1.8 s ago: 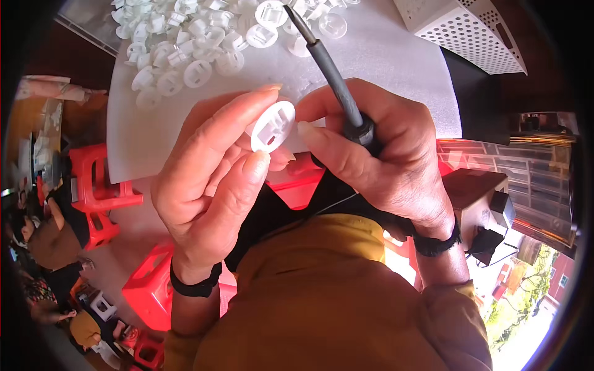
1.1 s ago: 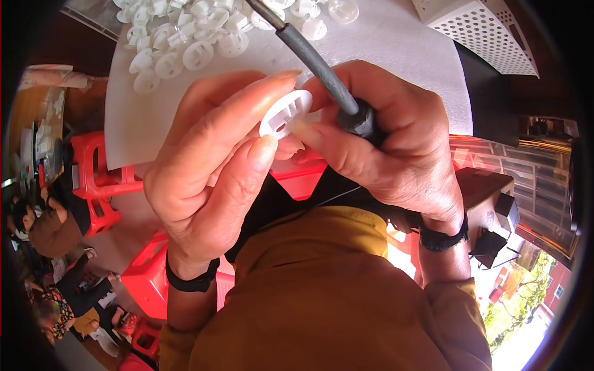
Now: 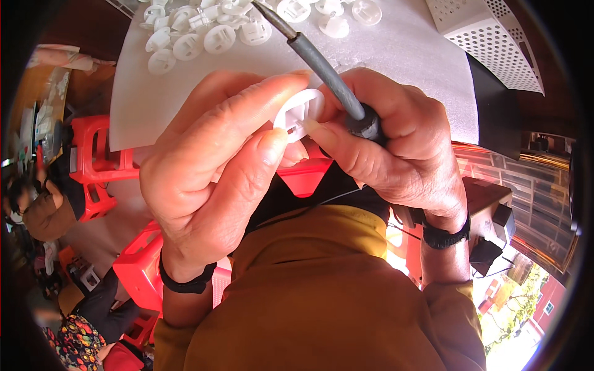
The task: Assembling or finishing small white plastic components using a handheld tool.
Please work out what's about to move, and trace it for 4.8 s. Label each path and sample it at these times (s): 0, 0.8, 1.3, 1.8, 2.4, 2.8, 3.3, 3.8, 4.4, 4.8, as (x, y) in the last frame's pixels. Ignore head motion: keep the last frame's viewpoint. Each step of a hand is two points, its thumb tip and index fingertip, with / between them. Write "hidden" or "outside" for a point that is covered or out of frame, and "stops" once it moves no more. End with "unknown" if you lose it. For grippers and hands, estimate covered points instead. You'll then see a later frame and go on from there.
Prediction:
gray and black soldering iron: (355, 111) (338, 113) (341, 118) (333, 129) (318, 121) (345, 103) (317, 133) (354, 107) (340, 100) (361, 100)
round white plastic cap: (300, 114) (281, 113) (283, 105) (298, 112) (290, 105) (288, 106) (289, 110) (298, 114) (295, 109) (296, 82)
left hand: (268, 138)/(287, 75) (253, 128)/(271, 67) (263, 123)/(270, 62) (265, 123)/(294, 78) (267, 114)/(292, 88) (260, 122)/(284, 83) (275, 114)/(296, 105) (277, 122)/(299, 93) (274, 117)/(296, 80) (274, 87)/(294, 59)
right hand: (313, 141)/(325, 121) (299, 138)/(308, 121) (311, 117)/(321, 111) (316, 127)/(322, 116) (314, 126)/(310, 110) (306, 119)/(309, 108) (314, 133)/(310, 118) (312, 124)/(318, 122) (301, 122)/(310, 121) (339, 121)/(337, 113)

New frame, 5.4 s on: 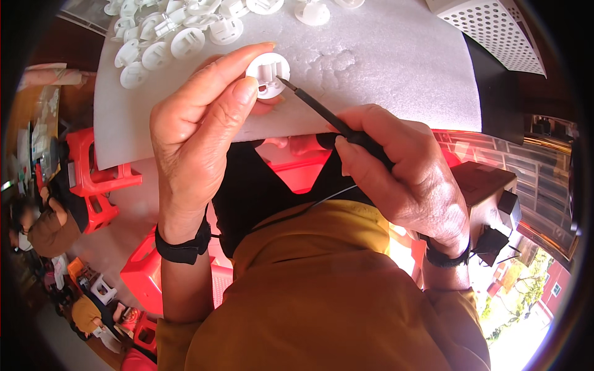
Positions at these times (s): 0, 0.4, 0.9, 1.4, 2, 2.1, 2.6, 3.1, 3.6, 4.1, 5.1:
gray and black soldering iron: (343, 128) (341, 131) (330, 137) (318, 133) (322, 135) (324, 139) (304, 124) (295, 118) (379, 136) (408, 111) hidden
round white plastic cap: (267, 75) (266, 76) (260, 79) (258, 79) (257, 77) (256, 77) (256, 80) (255, 77) (224, 127) (304, 138) hidden
left hand: (246, 86)/(262, 51) (243, 83)/(262, 52) (236, 84)/(257, 54) (241, 85)/(259, 55) (237, 87)/(251, 57) (237, 86)/(254, 55) (247, 90)/(258, 58) (244, 85)/(256, 54) (185, 153)/(205, 80) (228, 188)/(253, 60) (172, 109)/(201, 85)
right hand: (347, 150)/(338, 135) (343, 152)/(333, 136) (330, 156)/(314, 143) (313, 148)/(305, 156) (336, 157)/(330, 145) (340, 164)/(330, 148) (322, 155)/(315, 137) (327, 159)/(324, 142) (347, 160)/(347, 153) (351, 166)/(376, 157) unknown

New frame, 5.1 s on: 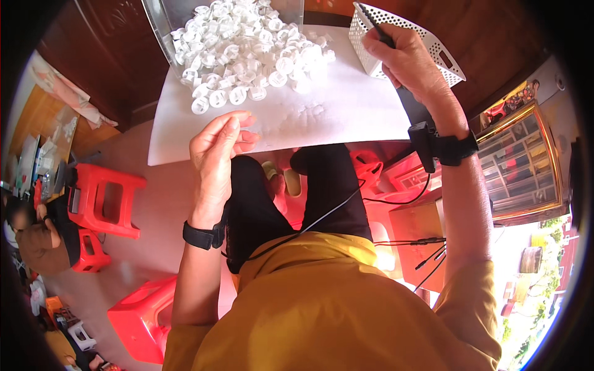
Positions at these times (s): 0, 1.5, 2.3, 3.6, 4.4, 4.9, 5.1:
gray and black soldering iron: (381, 34) (345, 119) (342, 120) (324, 123) (319, 132) (323, 130) (324, 128)
round white plastic cap: (302, 85) (307, 118) (308, 113) (286, 121) (285, 126) (290, 126) (291, 123)
left hand: (234, 120)/(246, 115) (303, 116)/(303, 105) (303, 122)/(301, 91) (281, 129)/(283, 105) (282, 133)/(278, 113) (287, 129)/(286, 108) (283, 129)/(283, 106)
right hand: (366, 38)/(371, 46) (323, 120)/(323, 126) (318, 118)/(315, 134) (296, 133)/(295, 129) (297, 137)/(299, 124) (301, 136)/(302, 130) (302, 131)/(304, 123)

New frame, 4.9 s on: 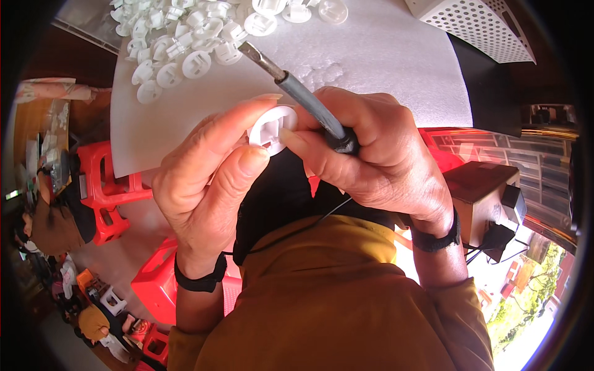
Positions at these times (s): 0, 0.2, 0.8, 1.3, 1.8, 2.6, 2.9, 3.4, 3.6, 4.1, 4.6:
gray and black soldering iron: (337, 131) (338, 128) (334, 143) (329, 136) (341, 114) (317, 128) (314, 128) (325, 120) (335, 113) (299, 108) (329, 129)
round white plastic cap: (273, 130) (274, 123) (283, 114) (283, 106) (275, 106) (255, 114) (266, 107) (264, 117) (263, 121) (250, 123) (234, 88)
left hand: (262, 145)/(260, 97) (257, 144)/(257, 90) (264, 130)/(275, 83) (264, 115)/(277, 78) (259, 120)/(267, 86) (250, 109)/(266, 91) (259, 106)/(273, 89) (253, 120)/(265, 97) (239, 127)/(262, 99) (232, 130)/(250, 93) (214, 98)/(233, 66)
right hand: (295, 143)/(297, 131) (297, 134)/(299, 121) (311, 144)/(309, 120) (308, 140)/(307, 115) (292, 124)/(301, 113) (288, 124)/(285, 116) (295, 125)/(290, 113) (284, 133)/(290, 122) (279, 129)/(284, 125) (256, 128)/(265, 127) (318, 157)/(319, 125)

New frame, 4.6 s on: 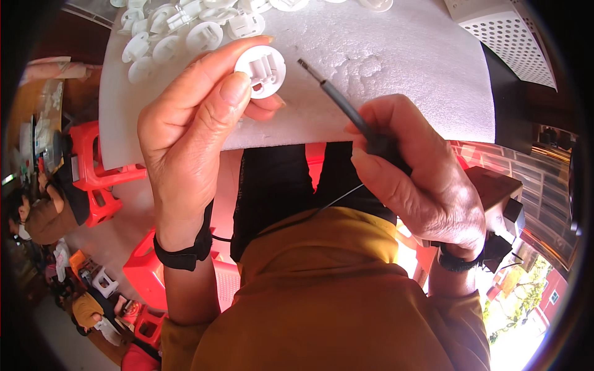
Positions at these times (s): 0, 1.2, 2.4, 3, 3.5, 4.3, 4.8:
gray and black soldering iron: (369, 135) (355, 133) (346, 133) (376, 168) (327, 189) (304, 194) (392, 151)
round white plastic cap: (260, 71) (272, 71) (271, 82) (251, 101) (243, 156) (262, 156) (305, 158)
left hand: (234, 83)/(259, 44) (251, 75)/(266, 49) (250, 85)/(267, 56) (211, 114)/(242, 60) (197, 159)/(244, 105) (259, 166)/(261, 132) (259, 170)/(292, 100)
right hand: (356, 167)/(356, 128) (348, 147)/(344, 126) (338, 147)/(332, 129) (356, 188)/(357, 166) (368, 220)/(354, 190) (350, 230)/(334, 186) (332, 185)/(352, 190)

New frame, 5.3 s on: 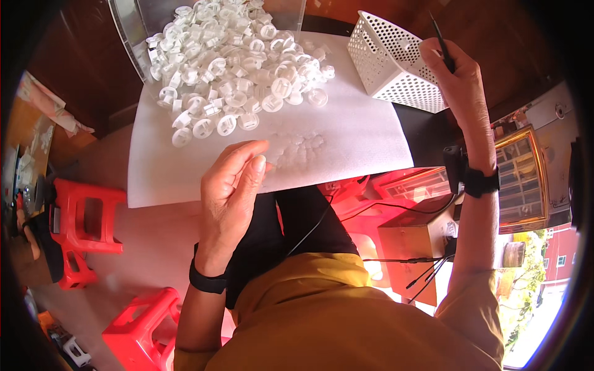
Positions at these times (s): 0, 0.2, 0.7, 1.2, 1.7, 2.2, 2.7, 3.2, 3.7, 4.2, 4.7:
gray and black soldering iron: (446, 56) (346, 78) (332, 127) (337, 143) (330, 150) (318, 146) (311, 141) (313, 141) (316, 145) (318, 152) (317, 150)
round white plastic cap: (317, 97) (317, 97) (298, 143) (288, 159) (295, 166) (281, 150) (277, 147) (280, 148) (281, 152) stops
left hand: (262, 159)/(265, 146) (258, 158)/(264, 146) (277, 158)/(276, 131) (279, 167)/(279, 140) (276, 161)/(279, 143) (275, 160)/(269, 131) (271, 163)/(262, 133) (273, 166)/(267, 132) stops
right hand: (417, 50)/(418, 52) (333, 85)/(346, 81) (311, 140)/(320, 150) (310, 152)/(308, 162) (303, 165)/(310, 165) (291, 159)/(293, 159) (286, 159)/(291, 154) (289, 159)/(288, 151) (292, 162)/(290, 155) (294, 166)/(297, 160) (293, 164)/(299, 160)

